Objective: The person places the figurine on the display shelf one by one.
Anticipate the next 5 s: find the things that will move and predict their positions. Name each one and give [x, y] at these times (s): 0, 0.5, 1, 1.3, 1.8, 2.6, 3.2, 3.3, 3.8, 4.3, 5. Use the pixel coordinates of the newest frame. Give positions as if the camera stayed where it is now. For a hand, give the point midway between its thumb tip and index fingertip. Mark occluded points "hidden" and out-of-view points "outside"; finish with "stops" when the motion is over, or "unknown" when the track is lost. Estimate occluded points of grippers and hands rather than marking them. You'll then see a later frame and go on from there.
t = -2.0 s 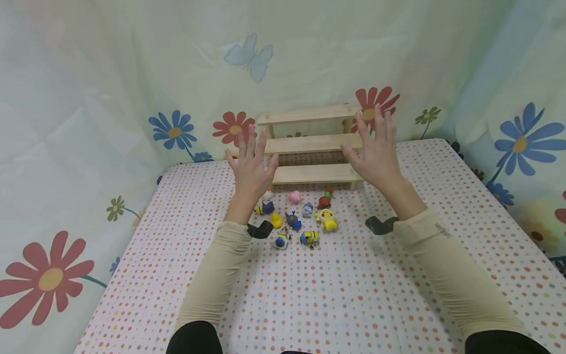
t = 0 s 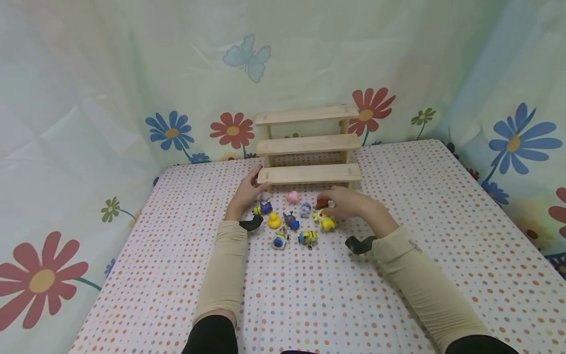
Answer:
yellow and white big-eared figurine: [325, 222] [325, 222] [324, 224] [330, 220] [337, 194] [343, 169] [348, 167] [349, 167] [347, 174] [345, 175] [351, 158]
right hand: [332, 207] [328, 211] [330, 215] [334, 211] [345, 189] [352, 160] [358, 163] [360, 164] [357, 175] [357, 175] [360, 159]

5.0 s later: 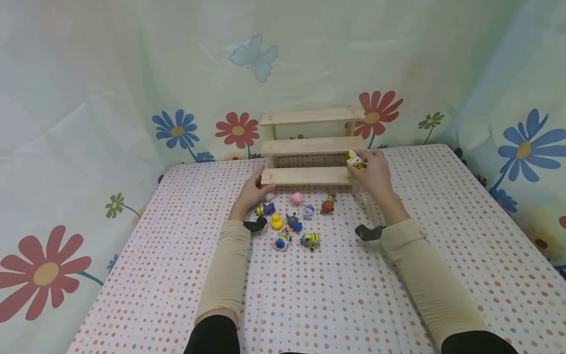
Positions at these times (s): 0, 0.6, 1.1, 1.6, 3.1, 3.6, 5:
yellow and white big-eared figurine: [356, 160] [358, 161] [353, 164] [329, 165] stops
right hand: [365, 161] [369, 159] [364, 162] [341, 166] [341, 166] [352, 164] [333, 211]

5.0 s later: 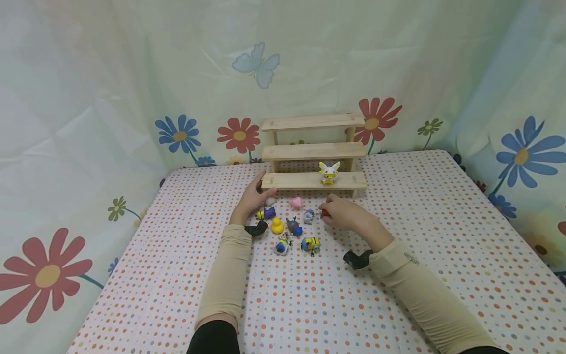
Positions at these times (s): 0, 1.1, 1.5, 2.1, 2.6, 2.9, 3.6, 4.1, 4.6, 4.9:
brown animal figurine in green: [325, 211] [329, 204] [330, 195] [331, 188] [348, 175] [357, 172] stops
right hand: [333, 215] [337, 209] [338, 199] [338, 190] [357, 173] [367, 168] [371, 161] stops

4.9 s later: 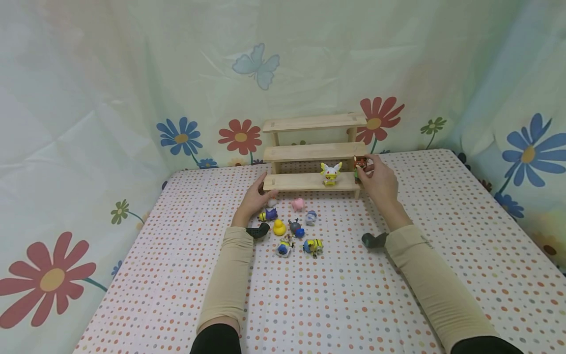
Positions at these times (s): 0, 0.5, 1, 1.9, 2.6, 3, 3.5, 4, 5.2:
right hand: [375, 161] [376, 162] [377, 162] [382, 158] [344, 199] [337, 220] [328, 229] [316, 222] [327, 218]

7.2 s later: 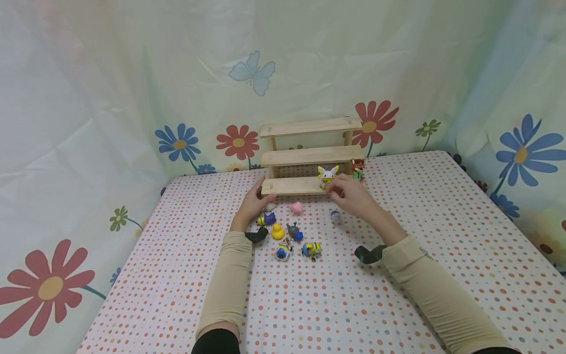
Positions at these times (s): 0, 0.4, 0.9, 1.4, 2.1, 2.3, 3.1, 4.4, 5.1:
small light blue figurine: [335, 216] [335, 216] [339, 216] [338, 202] [348, 180] stops
right hand: [342, 195] [346, 221] [346, 225] [345, 205] [358, 180] stops

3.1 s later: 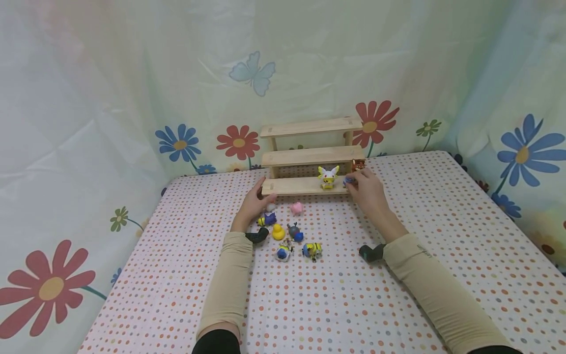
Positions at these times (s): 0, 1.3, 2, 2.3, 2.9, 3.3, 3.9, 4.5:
right hand: [360, 181] [359, 181] [358, 181] [358, 182] [359, 181] [358, 181] [364, 171] [303, 233]

